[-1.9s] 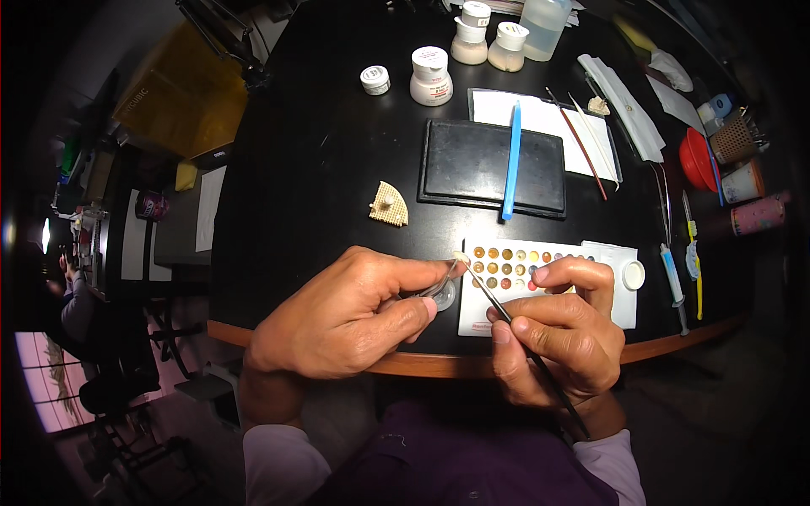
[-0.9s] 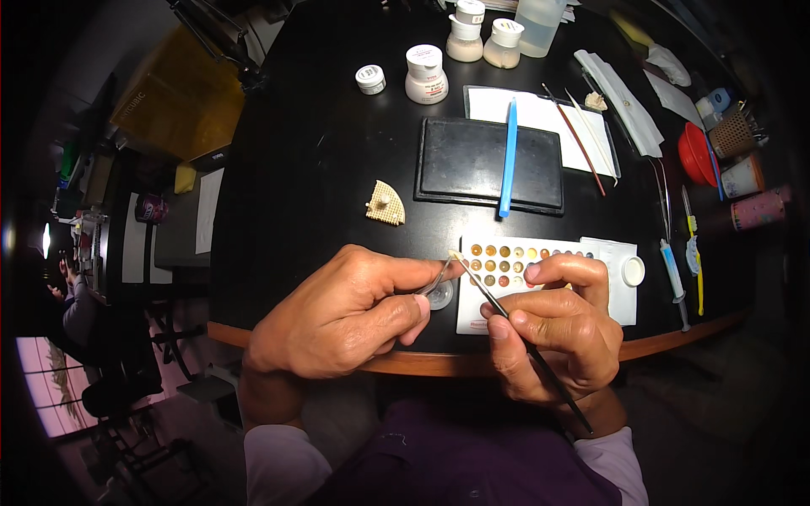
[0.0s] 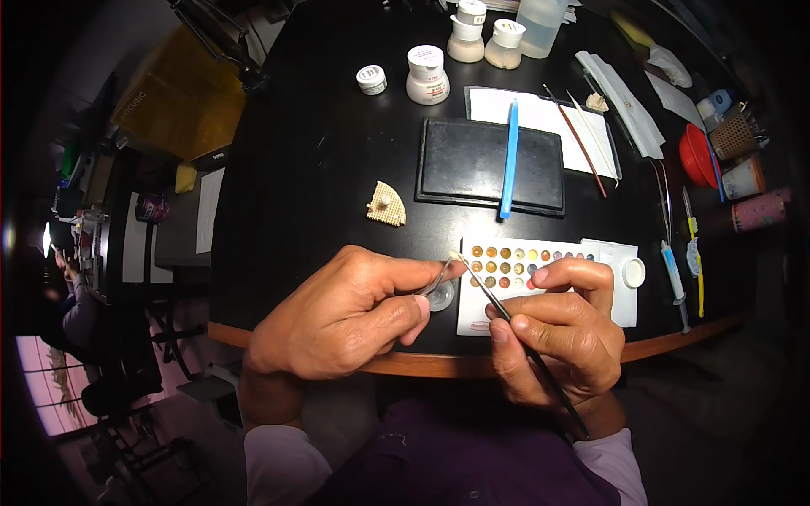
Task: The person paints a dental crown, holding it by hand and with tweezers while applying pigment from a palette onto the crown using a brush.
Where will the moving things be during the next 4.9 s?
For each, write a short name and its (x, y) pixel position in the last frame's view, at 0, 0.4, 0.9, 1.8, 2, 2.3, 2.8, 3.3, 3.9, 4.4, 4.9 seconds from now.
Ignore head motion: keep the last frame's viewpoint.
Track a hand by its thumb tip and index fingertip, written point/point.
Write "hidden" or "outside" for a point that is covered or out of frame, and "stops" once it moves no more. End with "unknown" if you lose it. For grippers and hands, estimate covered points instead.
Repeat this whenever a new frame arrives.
thin black paintbrush: (525, 347) (529, 351) (522, 349) (657, 323) (658, 324) (657, 322) (594, 343) (529, 355) (505, 359) (520, 363) (510, 367)
metal tweezers: (428, 287) (426, 287) (426, 286) (406, 289) (408, 290) (409, 286) (419, 286) (396, 271) (417, 268) (425, 269) (423, 268)
ivory dental crown: (454, 256) (456, 256) (454, 254) (430, 257) (430, 259) (430, 255) (449, 255) (431, 232) (445, 240) stops
left hand: (417, 297)/(460, 263) (417, 298)/(460, 264) (416, 297)/(459, 263) (406, 307)/(423, 301) (419, 307)/(437, 252) (418, 304)/(436, 249) (412, 297)/(427, 298) (400, 308)/(429, 253) (414, 318)/(427, 275) (424, 310)/(432, 279) (421, 316)/(418, 287)
right hand: (487, 327)/(513, 325) (491, 331)/(512, 331) (489, 334)/(505, 331) (622, 313)/(618, 317) (620, 312)/(616, 318) (618, 311)/(614, 317) (565, 327)/(578, 319) (495, 337)/(498, 326) (470, 332)/(469, 319) (481, 337)/(482, 322) (471, 340)/(474, 325)

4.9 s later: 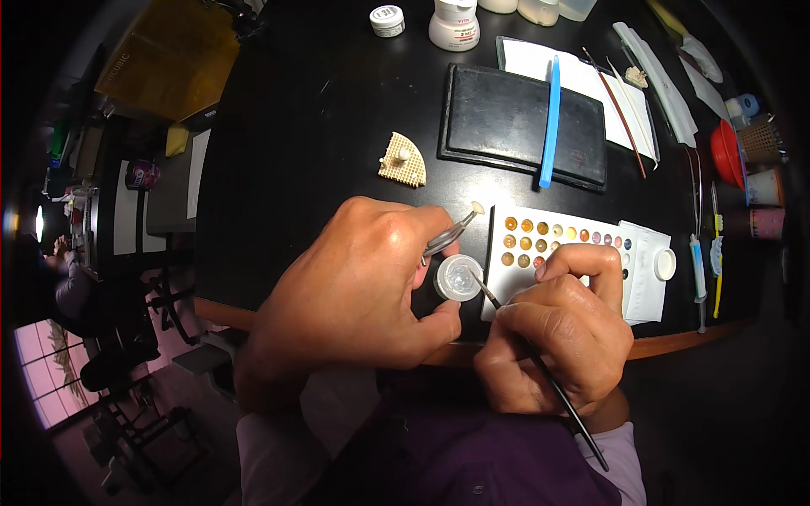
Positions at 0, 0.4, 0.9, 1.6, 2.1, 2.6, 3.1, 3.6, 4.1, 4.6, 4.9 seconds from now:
thin black paintbrush: (542, 364) (540, 361) (539, 360) (539, 360) (543, 365) (539, 364) (537, 365) (537, 365) (555, 359) (572, 350) (593, 350)
metal tweezers: (444, 239) (444, 241) (443, 242) (445, 245) (447, 245) (447, 246) (445, 246) (446, 246) (448, 239) (418, 243) (436, 250)
ivory dental crown: (477, 207) (477, 211) (477, 212) (478, 215) (480, 216) (481, 219) (479, 218) (480, 219) (482, 211) (459, 207) (472, 210)
small open translucent jar: (458, 278) (457, 287) (456, 288) (457, 289) (457, 289) (458, 291) (455, 291) (456, 290) (457, 282) (454, 298) (454, 298)
left hand: (440, 295)/(437, 261) (438, 309)/(425, 269) (438, 309)/(427, 270) (439, 309)/(434, 269) (439, 309)/(433, 268) (439, 312)/(435, 269) (437, 311)/(433, 269) (437, 309)/(436, 267) (439, 301)/(439, 258) (425, 313)/(442, 248) (433, 262)/(466, 241)
right hand: (498, 327)/(507, 314) (498, 323)/(504, 313) (497, 322)/(504, 310) (496, 325)/(504, 314) (495, 329)/(504, 315) (493, 328)/(501, 316) (491, 329)/(502, 320) (490, 326)/(498, 317) (512, 329)/(513, 318) (541, 333)/(550, 324) (557, 334)/(575, 316)

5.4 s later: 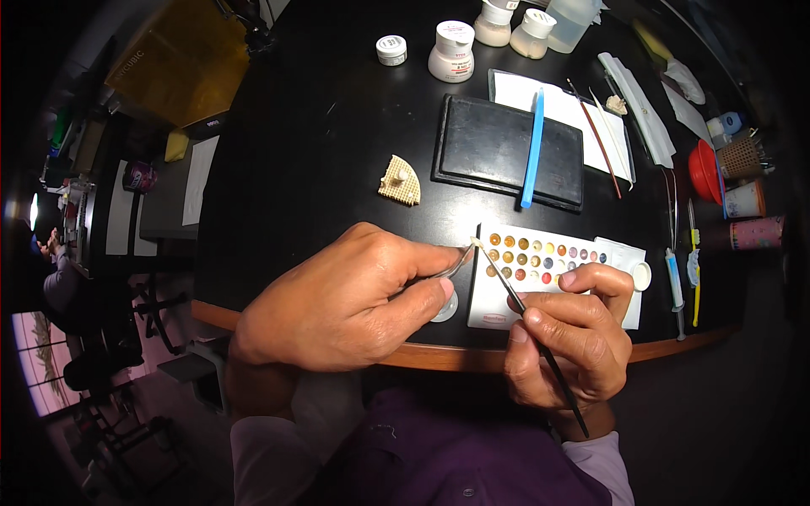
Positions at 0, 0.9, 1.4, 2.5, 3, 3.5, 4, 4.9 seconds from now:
ivory dental crown: (476, 242) (473, 239) (474, 240) (475, 243) (474, 243) (473, 242) (475, 243) (478, 259)
left hand: (444, 284)/(472, 262) (439, 279)/(466, 259) (439, 281)/(467, 260) (440, 287)/(465, 260) (439, 283)/(468, 259) (436, 281)/(467, 260) (435, 281)/(466, 259) (429, 297)/(466, 267)
right hand: (509, 327)/(522, 313) (509, 324)/(518, 310) (508, 330)/(520, 317) (504, 331)/(515, 315) (510, 332)/(520, 319) (511, 332)/(522, 320) (507, 331)/(515, 316) (515, 340)/(525, 334)

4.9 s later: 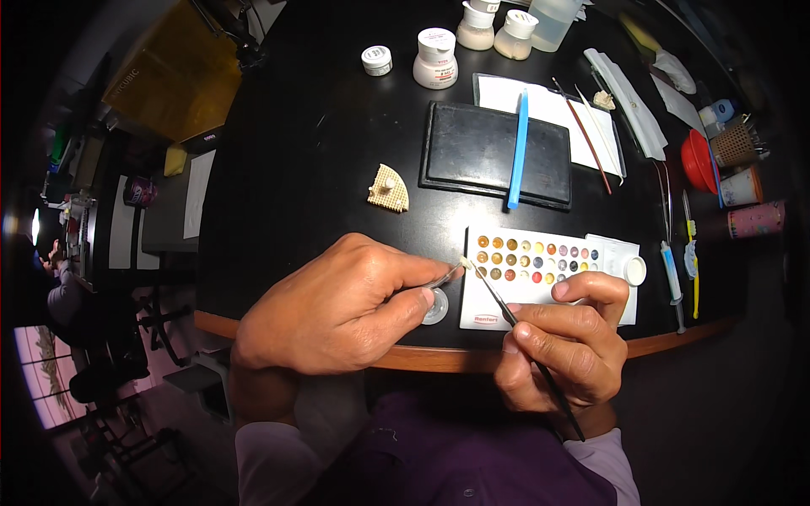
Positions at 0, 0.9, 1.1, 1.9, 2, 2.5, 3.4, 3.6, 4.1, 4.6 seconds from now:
thin black paintbrush: (532, 349) (531, 355) (532, 355) (526, 356) (534, 366) (535, 369) (531, 376) (525, 373) (526, 375) (531, 384)
metal tweezers: (430, 285) (427, 288) (424, 293) (423, 293) (423, 291) (410, 296) (410, 295) (410, 297) (411, 296) (406, 304)
ivory dental crown: (466, 262) (465, 265) (465, 273) (463, 273) (464, 274) (455, 290) (454, 289) (455, 288) (456, 288) (446, 304)
left hand: (419, 300)/(455, 270) (413, 301)/(450, 274) (410, 306)/(446, 279) (409, 305)/(447, 279) (409, 307)/(452, 278) (406, 315)/(462, 289) (405, 314)/(456, 292) (412, 311)/(448, 298) (406, 311)/(443, 295) (403, 325)/(460, 306)
right hand: (506, 340)/(512, 333) (511, 348)/(513, 342) (511, 349)/(512, 344) (506, 349)/(506, 346) (508, 358)/(512, 359) (497, 362)/(515, 356) (496, 368)/(510, 365) (493, 365)/(506, 359) (496, 370)/(505, 366) (507, 379)/(517, 389)

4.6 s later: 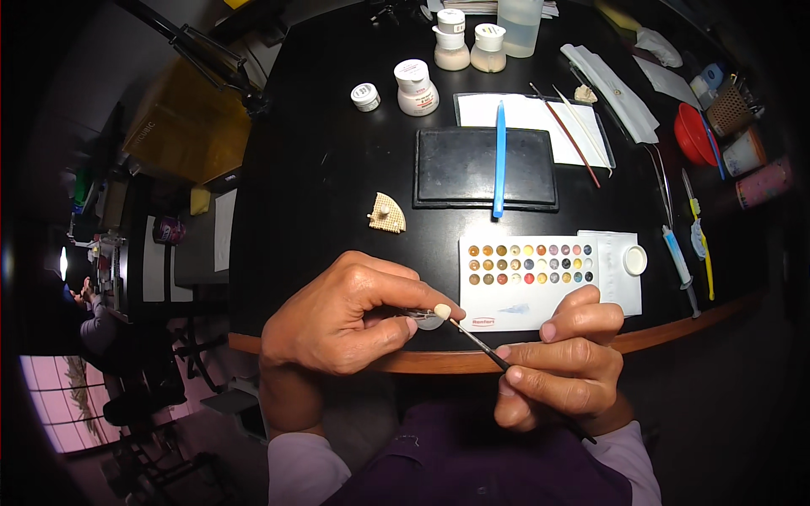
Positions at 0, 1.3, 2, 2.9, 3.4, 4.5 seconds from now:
thin black paintbrush: (521, 378) (521, 345) stops
metal tweezers: (405, 312) (419, 287) (420, 290) hidden hidden (420, 292)
ivory dental crown: (442, 310) (452, 263) (455, 267) hidden hidden (455, 271)
left hand: (404, 331)/(455, 311) (414, 300)/(451, 259) (418, 301)/(449, 263) unknown
right hand: (501, 375)/(505, 382) (494, 334)/(496, 323) stops

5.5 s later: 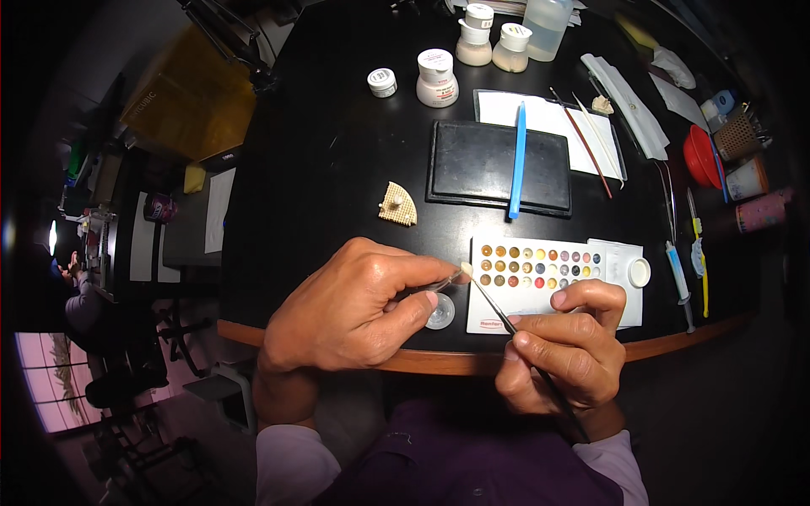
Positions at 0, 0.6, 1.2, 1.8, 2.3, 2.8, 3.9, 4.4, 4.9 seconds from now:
thin black paintbrush: (533, 358) (532, 353) (531, 354) (535, 346) (534, 333) (529, 325) (541, 356) (535, 357) (527, 350)
metal tweezers: (428, 287) (430, 284) (432, 281) (433, 272) (439, 260) (447, 263) (422, 282) (416, 280) (427, 277)
ivory dental crown: (466, 268) (465, 264) (464, 262) (460, 261) (463, 247) (468, 250) (462, 262) (457, 260) (462, 255)
left hand: (418, 302)/(455, 275) (422, 297)/(456, 277) (425, 290)/(455, 277) (416, 272)/(447, 299) (419, 263)/(453, 292) (425, 267)/(459, 294) (425, 293)/(460, 269) (421, 292)/(457, 260) (425, 285)/(456, 257)
right hand: (507, 344)/(511, 338) (508, 343)/(512, 337) (508, 343)/(512, 340) (507, 338)/(517, 326) (506, 324)/(514, 313) (506, 320)/(511, 310) (523, 346)/(528, 337) (517, 346)/(521, 338) (504, 343)/(509, 333)

